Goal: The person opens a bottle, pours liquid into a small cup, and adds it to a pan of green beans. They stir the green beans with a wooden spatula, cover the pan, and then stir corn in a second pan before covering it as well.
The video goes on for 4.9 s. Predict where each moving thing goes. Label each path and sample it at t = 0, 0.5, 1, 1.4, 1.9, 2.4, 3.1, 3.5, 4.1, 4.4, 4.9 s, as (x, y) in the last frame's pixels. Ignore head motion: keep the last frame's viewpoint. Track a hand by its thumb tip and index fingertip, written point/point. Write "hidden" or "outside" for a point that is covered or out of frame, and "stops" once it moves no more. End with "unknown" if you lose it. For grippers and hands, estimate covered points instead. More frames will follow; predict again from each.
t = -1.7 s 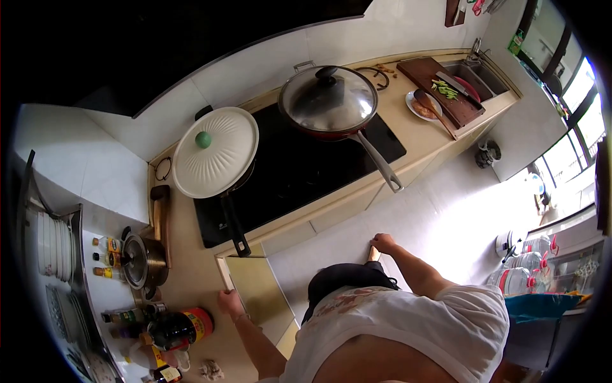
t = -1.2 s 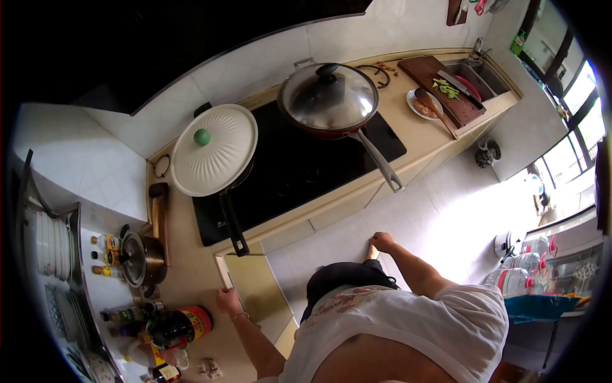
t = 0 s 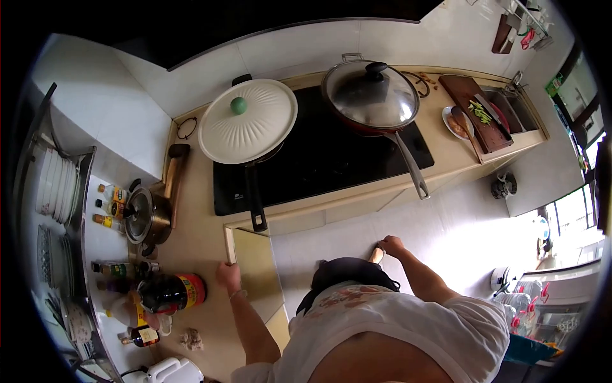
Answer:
large dark soy sauce bottle with red label: (171, 293) (171, 293) (171, 293) (171, 293) (171, 293) (171, 293) (171, 293) (167, 292) (173, 275) (170, 276) (168, 283)
left hand: (233, 266)/(229, 266) (233, 266)/(231, 266) (233, 267)/(230, 266) (232, 268)/(230, 267) (233, 267)/(231, 267) (239, 274)/(237, 274) (179, 316)/(168, 325) (165, 303)/(145, 308) (173, 291)/(162, 299) (166, 304)/(155, 304) (141, 283)/(133, 280)
right hand: (378, 243)/(383, 244) (379, 245)/(384, 246) (378, 245)/(384, 246) (378, 245)/(383, 247) (377, 245)/(381, 245) (369, 240)/(373, 239) (327, 230)/(328, 227) (310, 247)/(313, 245) (195, 296)/(175, 266) (196, 290)/(178, 261) (215, 276)/(202, 251)

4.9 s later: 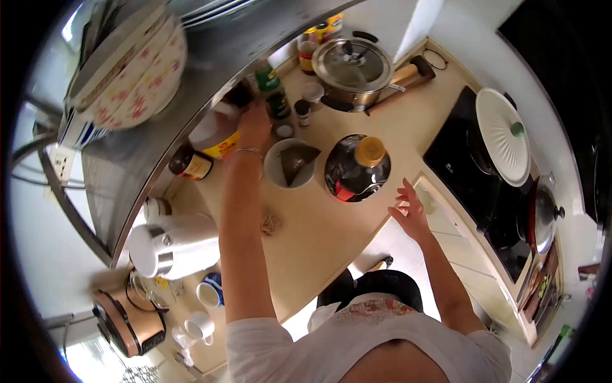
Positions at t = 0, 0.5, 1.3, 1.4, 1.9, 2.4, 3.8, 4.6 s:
small clear glass seasoning bottle: hidden hidden (322, 255) (336, 258) (327, 240) (319, 236) (366, 290) (362, 292)
gold bottle cap with white inside: hidden hidden (311, 259) (328, 260) (321, 237) (326, 236) (386, 297) (391, 297)
left hand: (269, 116)/(263, 104) (268, 118)/(260, 112) (309, 264)/(305, 244) (326, 264)/(324, 248) (328, 246)/(327, 232) (334, 240)/(315, 225) (368, 309)/(373, 288) (360, 304)/(373, 285)
right hand: (390, 210)/(405, 179) (406, 224)/(420, 202) (428, 261)/(430, 255) (427, 262)/(429, 258) (401, 269)/(406, 267) (316, 253)/(326, 234) (386, 313)/(383, 302) (398, 314)/(395, 284)

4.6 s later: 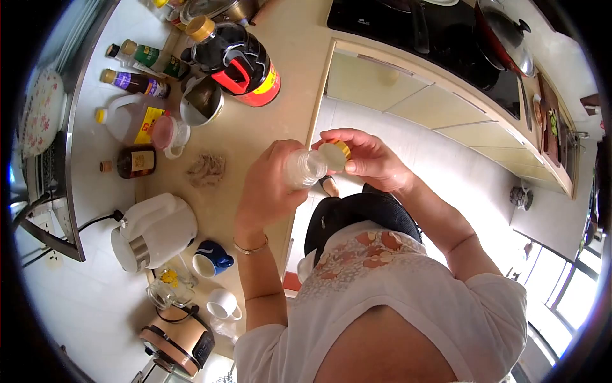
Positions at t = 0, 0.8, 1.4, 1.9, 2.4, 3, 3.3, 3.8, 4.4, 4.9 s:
small clear glass seasoning bottle: (303, 169) (308, 169) (310, 176) (306, 171) (299, 172) (280, 155) (258, 147) (252, 148) (234, 146) (237, 145)
gold bottle cap with white inside: (334, 155) (338, 158) (345, 161) (339, 156) (334, 155) (331, 143) (331, 138) (327, 136) (382, 125) (426, 114)
left hand: (305, 182)/(301, 150) (304, 184)/(304, 153) (307, 187)/(308, 151) (301, 185)/(302, 150) (299, 183)/(295, 147) (304, 172)/(286, 135) (282, 159)/(256, 129) (271, 154)/(248, 132) (250, 143)/(231, 136) (245, 163)/(232, 154)
right hand: (348, 169)/(324, 136) (348, 166)/(327, 142) (356, 167)/(333, 141) (349, 164)/(330, 139) (345, 161)/(324, 135) (352, 142)/(317, 127) (352, 139)/(317, 122) (345, 138)/(317, 122) (399, 131)/(373, 110) (443, 121)/(416, 98)

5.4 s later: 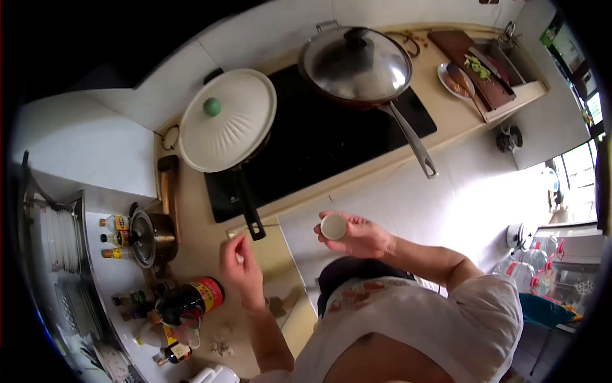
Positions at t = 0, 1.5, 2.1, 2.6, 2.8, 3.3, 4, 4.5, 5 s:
gold bottle cap with white inside: (334, 227) (363, 177) (363, 182) (355, 165) (328, 142) (215, 104) (234, 89) (318, 104) (349, 124)
white ribbed pan lid with green knob: (228, 120) (229, 118) (229, 119) (196, 99) (182, 101) (156, 117) (186, 109) (223, 116) (231, 118)
left hand: (248, 242)/(246, 238) (223, 103)/(214, 99) (218, 110)/(210, 98) (179, 96)/(174, 89) (165, 103)/(164, 95) (140, 127)/(138, 116) (159, 115)/(156, 103) (211, 107)/(209, 92) (219, 108)/(216, 95)
right hand: (349, 226)/(322, 216) (379, 179)/(353, 165) (378, 187)/(355, 168) (371, 168)/(346, 152) (344, 142)/(321, 130) (217, 103)/(222, 103) (233, 94)/(233, 84) (331, 105)/(314, 93) (362, 126)/(343, 110)

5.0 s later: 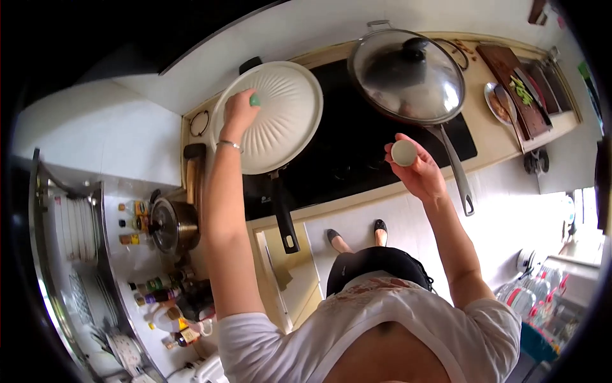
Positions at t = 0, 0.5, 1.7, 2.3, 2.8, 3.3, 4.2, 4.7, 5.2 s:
small clear glass seasoning bottle: hidden (224, 337) (228, 353) (220, 350) (213, 331) (159, 343) hidden hidden hidden
gold bottle cap with white inside: (404, 153) (287, 257) (226, 344) (201, 358) (189, 347) (163, 331) hidden hidden hidden
left hand: (256, 105)/(254, 89) (267, 252)/(259, 252) (241, 341)/(223, 342) (229, 350)/(206, 343) (216, 345)/(190, 332) (171, 325)/(158, 327) (187, 276)/(186, 276) (191, 275)/(189, 274) unknown
right hand: (417, 160)/(397, 135) (304, 266)/(269, 245) (232, 348)/(222, 340) (209, 362)/(193, 353) (203, 351)/(178, 345) (162, 341)/(135, 302) (274, 305)/(269, 283) (447, 247)/(446, 240) unknown

